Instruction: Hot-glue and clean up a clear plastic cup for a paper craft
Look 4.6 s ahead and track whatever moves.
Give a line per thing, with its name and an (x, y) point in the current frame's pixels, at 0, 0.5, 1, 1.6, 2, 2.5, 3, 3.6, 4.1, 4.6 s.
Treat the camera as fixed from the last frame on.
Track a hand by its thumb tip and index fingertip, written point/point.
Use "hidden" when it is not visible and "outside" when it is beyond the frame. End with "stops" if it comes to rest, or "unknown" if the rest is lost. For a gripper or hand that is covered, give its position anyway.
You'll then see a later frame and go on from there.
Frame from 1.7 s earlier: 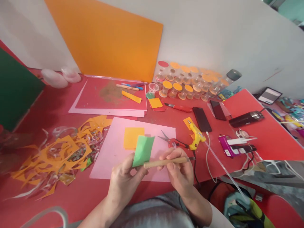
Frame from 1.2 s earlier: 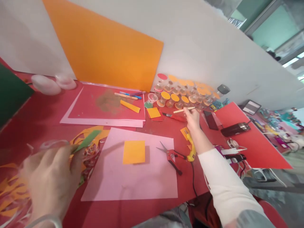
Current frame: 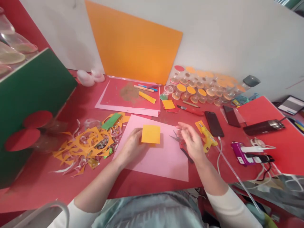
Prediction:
clear plastic cup topped with orange paper square: (151, 134) (166, 134) (165, 135) (166, 137) (167, 138) (167, 138) (167, 138) (165, 137) (165, 136) (166, 134)
left hand: (146, 141)/(151, 135) (161, 141)/(162, 137) (163, 141)/(162, 140) (163, 142)/(161, 138) (162, 143)/(160, 138) (162, 143)/(160, 138) (161, 144)/(161, 139) (160, 143)/(161, 136) (161, 143)/(161, 138) (162, 142)/(160, 134)
right hand: (181, 129)/(179, 125) (160, 148)/(163, 127) (158, 148)/(162, 129) (165, 150)/(168, 136) (174, 148)/(174, 137) (174, 147)/(172, 136) (175, 145)/(176, 133) (160, 146)/(160, 132) (166, 149)/(166, 135) (179, 141)/(177, 127)

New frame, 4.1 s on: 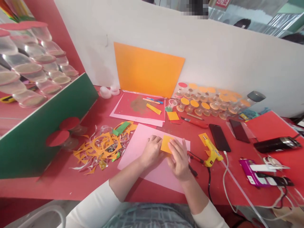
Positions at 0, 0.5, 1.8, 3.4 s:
right hand: (168, 156)/(169, 143) (180, 150)/(179, 136) (177, 153)/(178, 138) unknown

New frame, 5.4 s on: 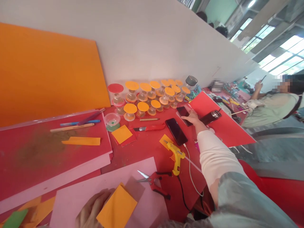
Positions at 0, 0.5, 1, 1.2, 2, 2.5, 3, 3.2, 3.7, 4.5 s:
clear plastic cup topped with orange paper square: hidden hidden (117, 205) (117, 201) (115, 207) (118, 203) (120, 198) (113, 215) (114, 214) (117, 221)

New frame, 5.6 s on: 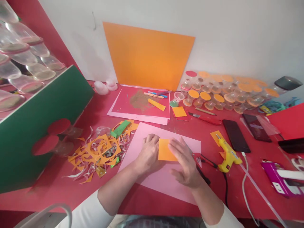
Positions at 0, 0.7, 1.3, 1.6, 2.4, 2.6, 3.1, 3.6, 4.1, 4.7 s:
red-handled scissors: (199, 160) (199, 160) (199, 160) (199, 160) (199, 160) (199, 160) (199, 160) (199, 160) (197, 157) (201, 151)
left hand: (167, 157)/(166, 149) (167, 154)/(165, 148) (168, 154)/(165, 151) (167, 157)/(165, 153) (169, 156)/(165, 151) (169, 156)/(166, 150) (169, 155)/(166, 149) (166, 154)/(165, 148) (158, 152)/(165, 142) (158, 156)/(166, 147)
right hand: (170, 169)/(169, 144) (163, 166)/(161, 147) (163, 167)/(161, 147) (164, 170)/(162, 148) (163, 174)/(161, 148) (164, 175)/(162, 147) (163, 173)/(163, 144) (174, 164)/(175, 139) (195, 165)/(201, 150) (198, 154)/(203, 144)

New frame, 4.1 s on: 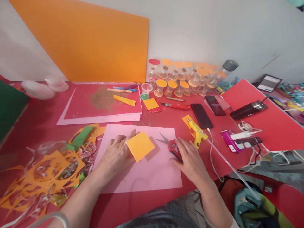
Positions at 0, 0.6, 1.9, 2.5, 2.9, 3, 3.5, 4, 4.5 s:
clear plastic cup topped with orange paper square: (140, 146) (141, 153) (145, 155) (144, 155) (145, 153) stops
red-handled scissors: (173, 146) (175, 139) stops
left hand: (135, 153)/(140, 141) (135, 158)/(142, 145) (145, 156)/(141, 161) (143, 157)/(144, 160) (145, 160)/(142, 156) (146, 160)/(143, 155) (147, 158)/(146, 157) (147, 155)/(143, 153) (145, 158)/(145, 152)
right hand: (172, 154)/(175, 138) (173, 143)/(177, 132) (132, 190)/(132, 154) (147, 184)/(139, 149) (135, 182)/(132, 154) (134, 180)/(132, 153) (148, 174)/(142, 146) (134, 174)/(135, 151) (139, 174)/(137, 150)

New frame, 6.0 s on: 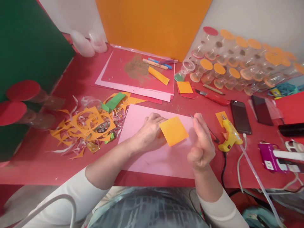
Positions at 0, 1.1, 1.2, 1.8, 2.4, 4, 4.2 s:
clear plastic cup topped with orange paper square: (174, 131) (170, 128) (170, 128) (170, 129) (170, 130) (164, 127) (166, 126)
left hand: (168, 136)/(168, 134) (167, 136)/(168, 129) (167, 135)/(168, 128) (168, 134)/(169, 131) (167, 133)/(166, 132) (162, 130)/(161, 131) (164, 131)/(163, 129)
right hand: (192, 151)/(192, 121) (170, 149)/(166, 127) (170, 147)/(166, 128) (172, 151)/(170, 127) (174, 148)/(172, 126) (161, 142)/(163, 123) (167, 145)/(166, 124)

